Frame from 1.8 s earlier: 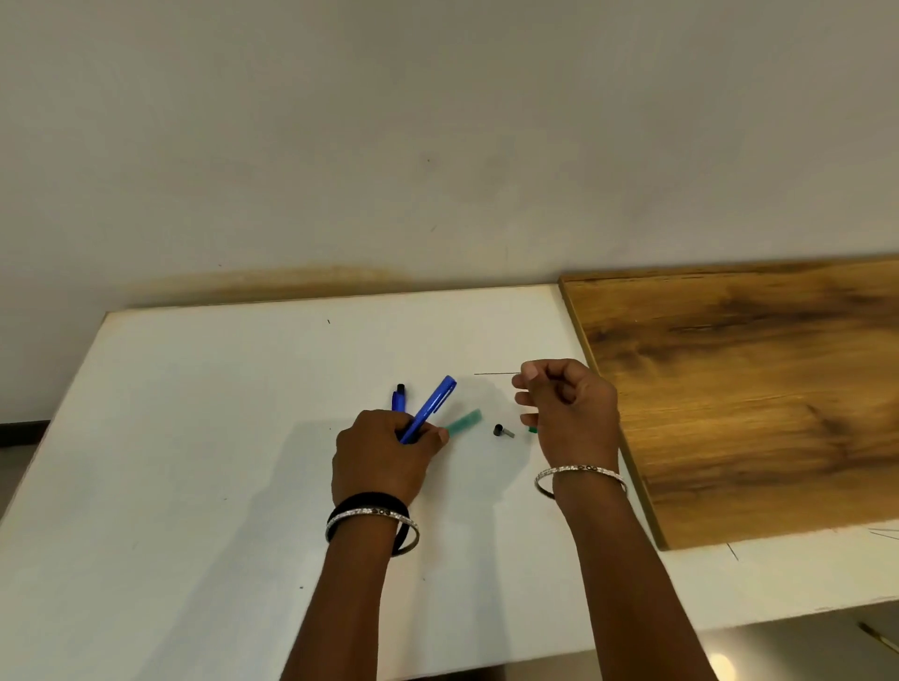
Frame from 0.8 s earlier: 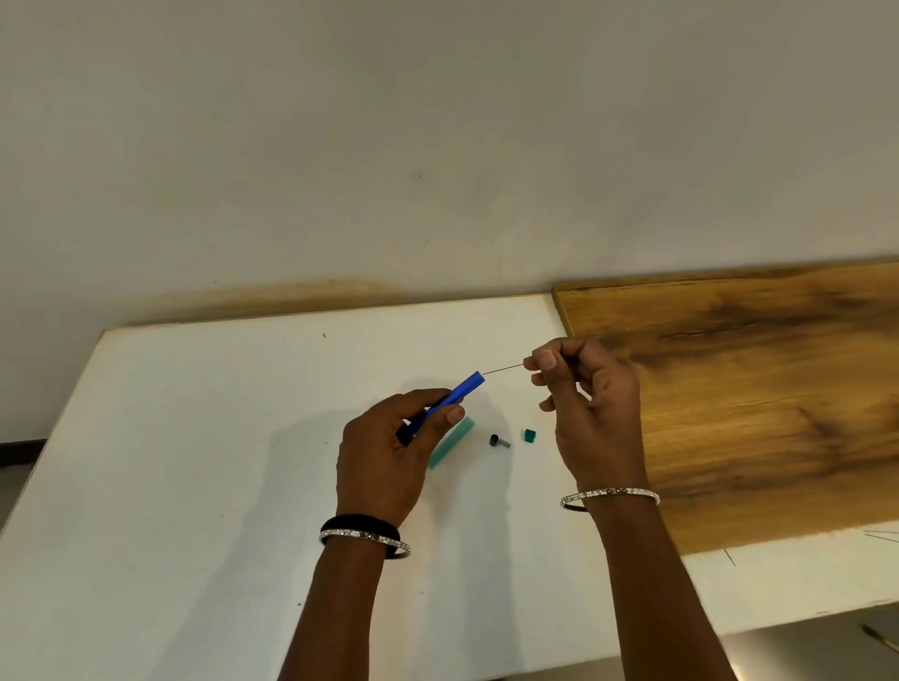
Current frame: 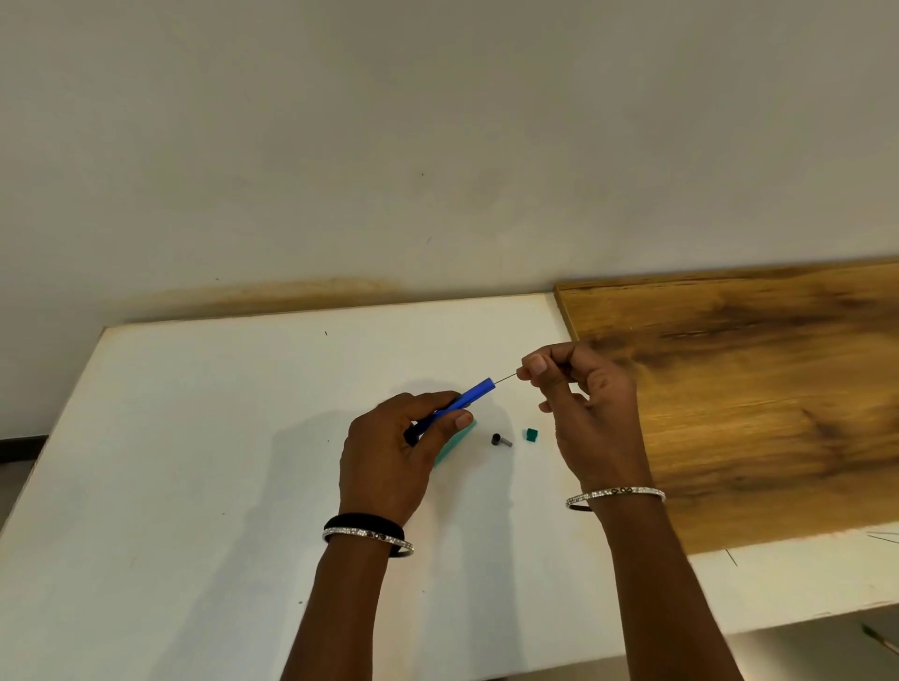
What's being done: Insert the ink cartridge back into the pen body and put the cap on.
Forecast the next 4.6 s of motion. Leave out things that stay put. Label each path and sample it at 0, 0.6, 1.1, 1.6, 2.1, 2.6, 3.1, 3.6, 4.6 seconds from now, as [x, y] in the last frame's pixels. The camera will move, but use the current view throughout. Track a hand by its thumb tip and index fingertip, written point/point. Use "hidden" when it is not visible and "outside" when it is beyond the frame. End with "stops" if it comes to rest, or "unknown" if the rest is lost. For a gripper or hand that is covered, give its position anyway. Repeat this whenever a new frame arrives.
small gray eraser plug: [506, 442] [506, 442] [506, 442] [498, 414] [491, 386] [495, 392] [481, 388] [480, 383] hidden
small black pencil cap: [496, 438] [496, 438] [496, 438] [496, 438] [496, 438] [496, 438] [496, 438] [496, 438] [495, 389]
left hand: [465, 413]/[458, 395] [467, 413]/[458, 396] [452, 399]/[457, 392] [455, 406]/[455, 400] [462, 413]/[458, 402] [465, 419]/[464, 407] [448, 412]/[450, 408] [451, 409]/[452, 403] [465, 417]/[464, 409]
right hand: [535, 354]/[530, 360] [504, 373]/[497, 368] [518, 427]/[516, 418] [517, 417]/[521, 417] [500, 383]/[493, 370] [500, 394]/[502, 378] [494, 395]/[487, 382] [508, 395]/[516, 385] [501, 387]/[493, 374]

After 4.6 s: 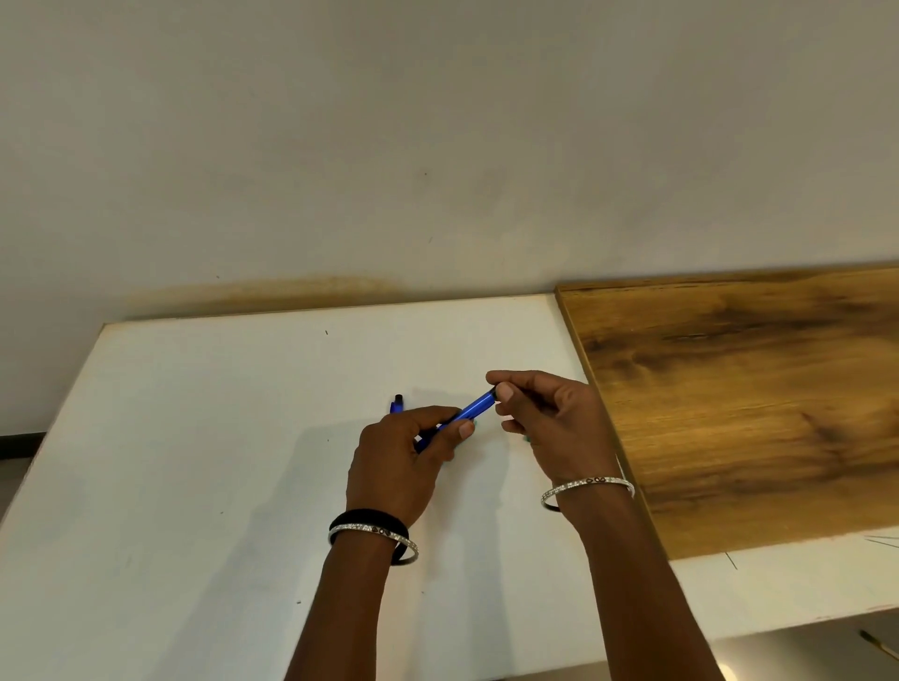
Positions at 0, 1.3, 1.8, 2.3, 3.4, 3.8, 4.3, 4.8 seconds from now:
blue mechanical pencil: [449, 424] [575, 432] [579, 432] [578, 431] [583, 423] [584, 421] [586, 419] [573, 398]
small black pencil cap: [497, 390] [632, 392] [645, 396] [646, 397] [655, 395] [656, 395] [661, 390] [640, 357]
left hand: [467, 418]/[465, 410] [516, 479]/[536, 443] [510, 466]/[533, 438] [504, 462]/[527, 435] [503, 459]/[514, 446] [501, 458]/[513, 443] [498, 454]/[515, 444] [497, 440]/[509, 437]
right hand: [503, 388]/[495, 375] [622, 373]/[613, 409] [626, 378]/[627, 409] [624, 379]/[628, 411] [636, 370]/[632, 403] [630, 373]/[634, 404] [637, 366]/[638, 399] [654, 341]/[599, 370]

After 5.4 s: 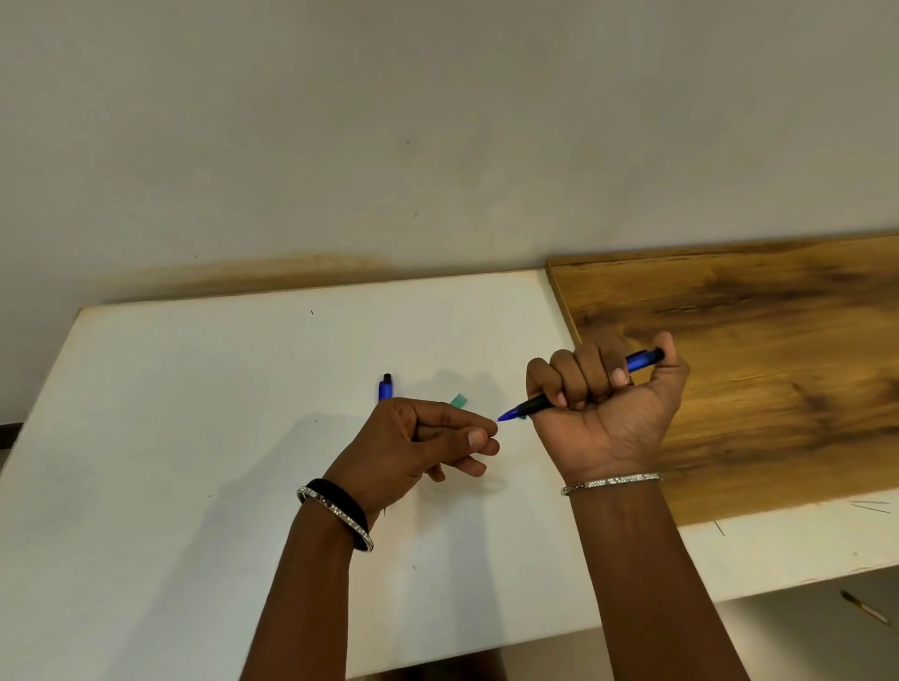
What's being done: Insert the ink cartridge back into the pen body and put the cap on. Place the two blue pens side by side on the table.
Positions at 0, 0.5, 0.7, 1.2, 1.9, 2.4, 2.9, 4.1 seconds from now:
blue mechanical pencil: [582, 385] [583, 386] [584, 386] [593, 378] [577, 378] [514, 380] [423, 393] [388, 442]
blue mechanical pencil: [385, 390] [385, 390] [385, 390] [385, 390] [385, 390] [385, 390] [385, 390] [338, 436]
small black pencil cap: [657, 354] [658, 357] [660, 357] [676, 361] [652, 353] [552, 326] [400, 346] [384, 378]
left hand: [485, 430]/[496, 423] [487, 427]/[499, 420] [486, 424]/[498, 418] [478, 413]/[493, 413] [469, 408]/[487, 404] [438, 399]/[443, 407] [393, 362]/[410, 370] [370, 401]/[347, 405]
right hand: [650, 333]/[614, 384] [650, 332]/[614, 383] [656, 333]/[615, 381] [686, 341]/[623, 376] [659, 334]/[602, 368] [508, 348]/[510, 340] [413, 369]/[409, 403] [365, 432]/[396, 440]

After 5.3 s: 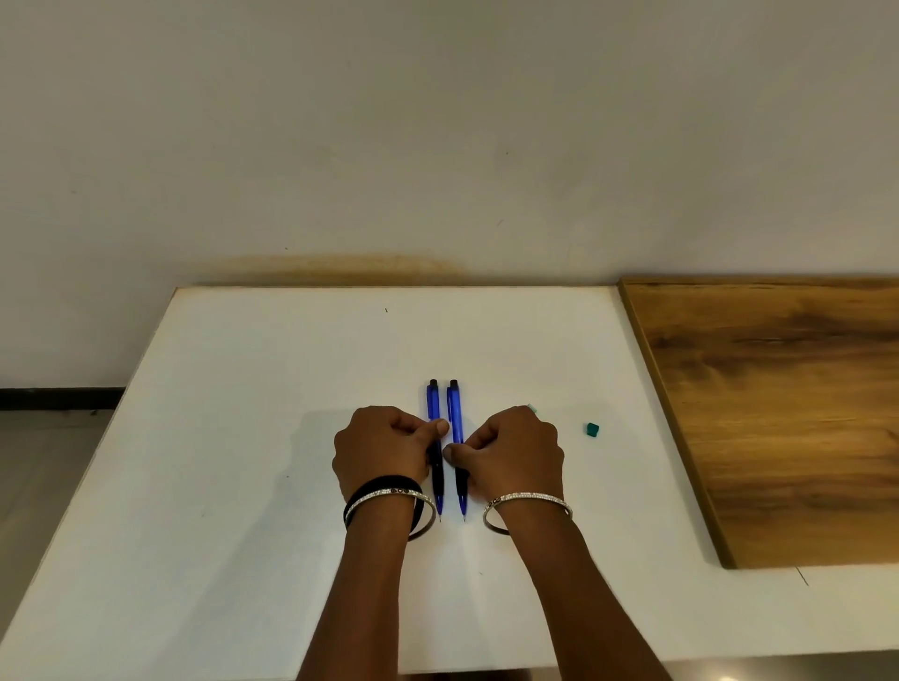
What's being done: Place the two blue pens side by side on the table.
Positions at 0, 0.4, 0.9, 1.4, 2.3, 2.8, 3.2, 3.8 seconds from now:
blue mechanical pencil: [458, 447] [458, 448] [458, 447] [457, 449] [454, 391] stops
blue mechanical pencil: [435, 447] [439, 450] [438, 451] [434, 452] [460, 410] stops
translucent teal lead case: hidden hidden hidden hidden [520, 427] [540, 426] [568, 409] [559, 409]
small green case cap: [593, 430] [593, 430] [593, 430] [593, 430] hidden hidden hidden [570, 395]
left hand: [448, 413]/[431, 429] [442, 419]/[434, 434] [440, 418]/[434, 435] [437, 415]/[427, 438] [506, 417]/[501, 416] [525, 422]/[516, 422] [549, 418]/[545, 415] [530, 413]/[530, 408]
right hand: [443, 437]/[468, 443] [445, 439]/[465, 447] [443, 441]/[465, 453] [443, 440]/[464, 451] [590, 419]/[589, 409] [584, 429]/[602, 429] [595, 382]/[601, 377] [580, 395]/[578, 382]

